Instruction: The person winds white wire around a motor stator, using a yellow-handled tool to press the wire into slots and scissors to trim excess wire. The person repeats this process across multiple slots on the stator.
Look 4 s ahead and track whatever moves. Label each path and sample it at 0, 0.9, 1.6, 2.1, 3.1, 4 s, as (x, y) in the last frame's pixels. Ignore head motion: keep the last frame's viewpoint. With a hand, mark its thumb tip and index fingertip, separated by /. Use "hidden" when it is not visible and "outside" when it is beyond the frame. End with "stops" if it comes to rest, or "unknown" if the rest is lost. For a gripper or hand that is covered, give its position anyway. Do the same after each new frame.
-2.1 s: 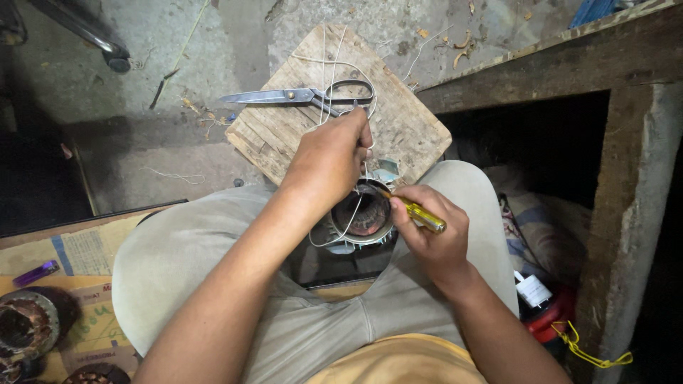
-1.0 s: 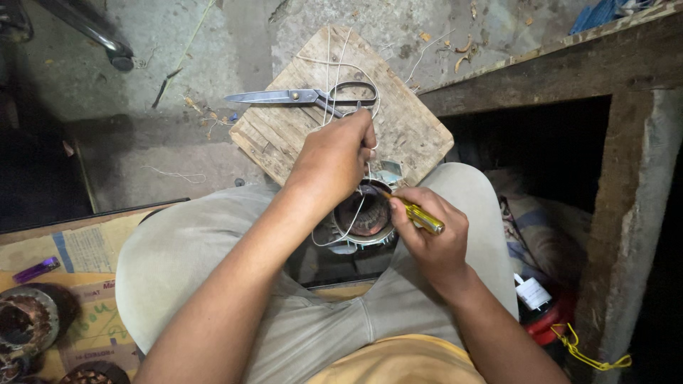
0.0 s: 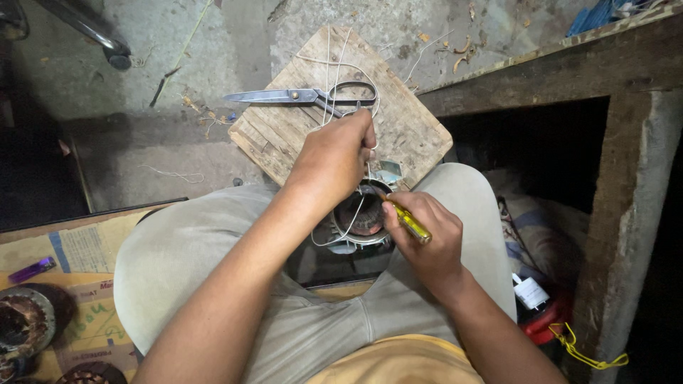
yellow-handled screwdriver: (401, 214) (394, 204) (415, 151) (395, 153) stops
large metal scissors: (305, 95) (305, 95) (305, 95) (305, 95) (490, 160) (549, 234)
white wire: (368, 161) (367, 161) (376, 124) (365, 115) (349, 140) (363, 227)
left hand: (364, 150)/(364, 138) (362, 152)/(365, 140) (367, 139)/(362, 117) (363, 36)/outside outside (419, 223)/(413, 225)
right hand: (384, 205)/(391, 199) (380, 198)/(387, 192) (407, 159)/(411, 140) (395, 120)/(392, 98) (485, 144)/(527, 109) (620, 184)/(665, 176)

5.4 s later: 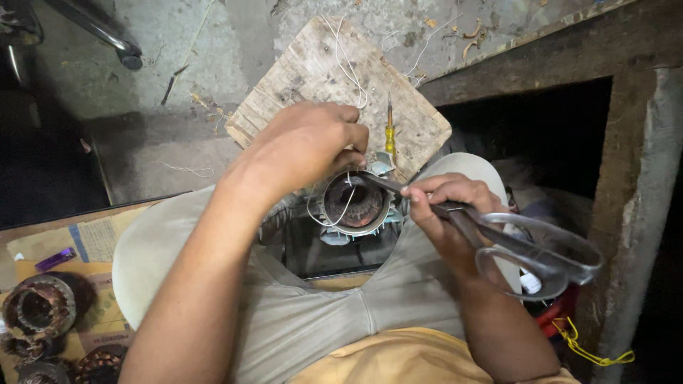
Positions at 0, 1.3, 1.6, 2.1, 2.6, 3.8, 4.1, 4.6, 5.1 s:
large metal scissors: (470, 219) (453, 226) (453, 227) (452, 230) (444, 225) (440, 233) (439, 233) (434, 233) (430, 223)
left hand: (356, 162)/(351, 153) (354, 149)/(360, 141) stops
right hand: (410, 192)/(440, 191) (403, 187)/(430, 193) (405, 187)/(430, 194) (406, 190)/(431, 197) (397, 189)/(424, 193) (396, 194)/(423, 201) (396, 194)/(423, 201) (393, 192)/(420, 200) (390, 186)/(412, 193)

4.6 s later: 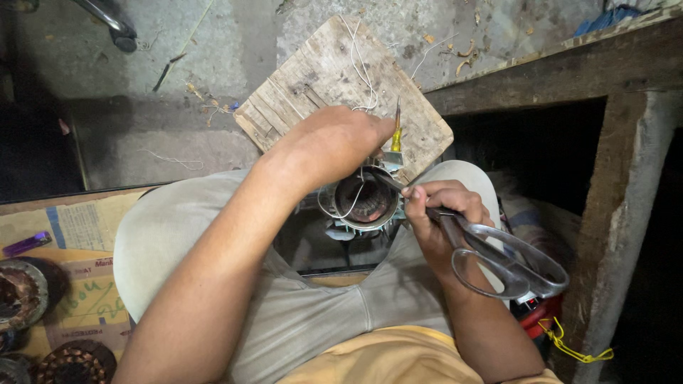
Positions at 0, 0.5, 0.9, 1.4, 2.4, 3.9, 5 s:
large metal scissors: (459, 225) (452, 215) (458, 229) (467, 231) (460, 229) (460, 115) (432, 109)
white wire: (364, 155) (364, 156) (362, 156) (363, 156) (363, 155) (372, 164) (386, 153)
left hand: (371, 143)/(379, 138) (371, 145)/(379, 140) (372, 141)/(384, 133) (371, 142)/(380, 135) (373, 143)/(378, 136) (383, 150)/(377, 138) (385, 146)/(389, 136)
right hand: (411, 189)/(438, 196) (408, 182)/(430, 190) (412, 192)/(440, 199) (418, 191)/(446, 199) (414, 191)/(440, 199) (448, 134)/(471, 114) (431, 122)/(451, 102)

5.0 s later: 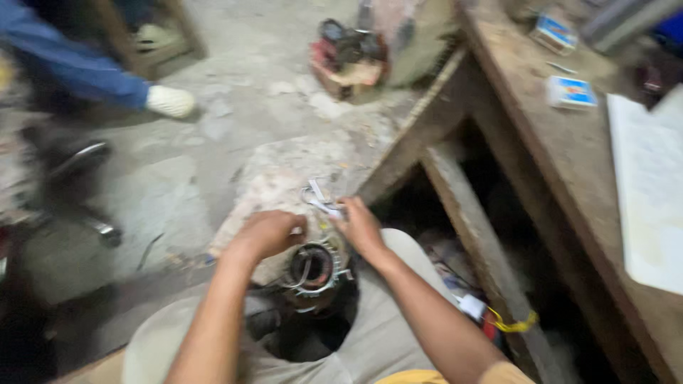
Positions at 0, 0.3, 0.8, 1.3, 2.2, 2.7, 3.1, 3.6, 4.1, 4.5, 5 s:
yellow-handled screwdriver: (323, 226) (323, 226) (330, 223) (336, 220) (328, 236) (321, 247) (317, 247) (329, 248) (323, 248) stops
white wire: (303, 245) (308, 240) (307, 240) (303, 241) (310, 233) (312, 220) (311, 226) (313, 212) (303, 216) (301, 210) (299, 208)
left hand: (300, 241)/(301, 234) (306, 240)/(308, 231) (306, 242)/(307, 233) (310, 241)/(305, 233) (317, 208)/(319, 217) (315, 233)/(319, 217) (309, 247)/(324, 217) (313, 216)/(320, 208) (307, 214)/(312, 211) (308, 208)/(313, 200) (305, 204)/(311, 192)
right hand: (332, 218)/(339, 202) (339, 236)/(333, 224) (344, 237)/(328, 225) (341, 230)/(338, 217) (348, 234)/(341, 226) (322, 270)/(317, 262) (314, 264)/(316, 264) (317, 271)/(317, 263) (315, 275)/(318, 268) (313, 272)/(314, 265) (311, 269)/(313, 263)

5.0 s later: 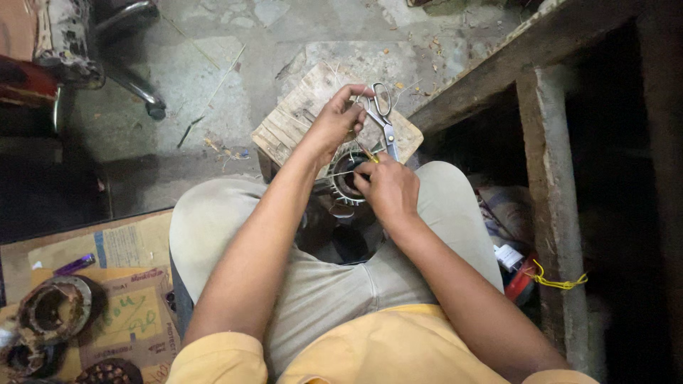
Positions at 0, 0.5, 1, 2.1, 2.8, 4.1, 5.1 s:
yellow-handled screwdriver: (372, 158) (371, 158) (378, 155) (398, 114) (386, 104) (358, 94) (368, 101)
white wire: (356, 112) (318, 101) (302, 68) (339, 75) (346, 118) (350, 131) (354, 132)
left hand: (363, 109)/(372, 97) (314, 26)/outside outside/(259, 6) unknown
right hand: (357, 178)/(359, 173) (356, 178)/(359, 170) (359, 192)/(370, 184) (397, 97)/(386, 108) (389, 98)/(375, 112) (347, 86)/(342, 102) (368, 83)/(363, 97)

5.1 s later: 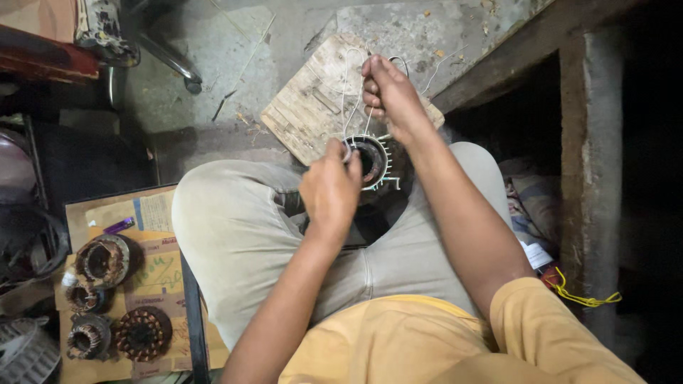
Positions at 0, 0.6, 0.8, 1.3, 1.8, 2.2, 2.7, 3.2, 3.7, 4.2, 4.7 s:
yellow-handled screwdriver: (374, 80) (371, 76) (368, 76) (367, 70) (367, 68) (371, 70) (367, 42) (363, 37) (360, 35) (365, 28) (453, 99)
white wire: (352, 117) (301, 143) (326, 142) (363, 122) (364, 122) (366, 123) (361, 118) (364, 113) (361, 107) (359, 93) (350, 133)
left hand: (356, 158)/(341, 155) (262, 154)/(215, 133) (333, 173)/(327, 149) (344, 163)/(347, 153) (356, 174)/(356, 167) (361, 171)/(360, 165) (352, 174)/(357, 150) (354, 171)/(357, 150) (365, 134)/(358, 114) (353, 123)/(353, 124) (357, 104)/(351, 109)
right hand: (374, 58)/(367, 75) (370, 58)/(364, 77) (370, 58)/(362, 78) (365, 56)/(357, 77) (362, 59)/(355, 79) (360, 61)/(355, 81) (375, 45)/(361, 67) (364, 41)/(352, 66) (348, 39)/(345, 62) (350, 49)/(345, 69) (441, 111)/(450, 73)

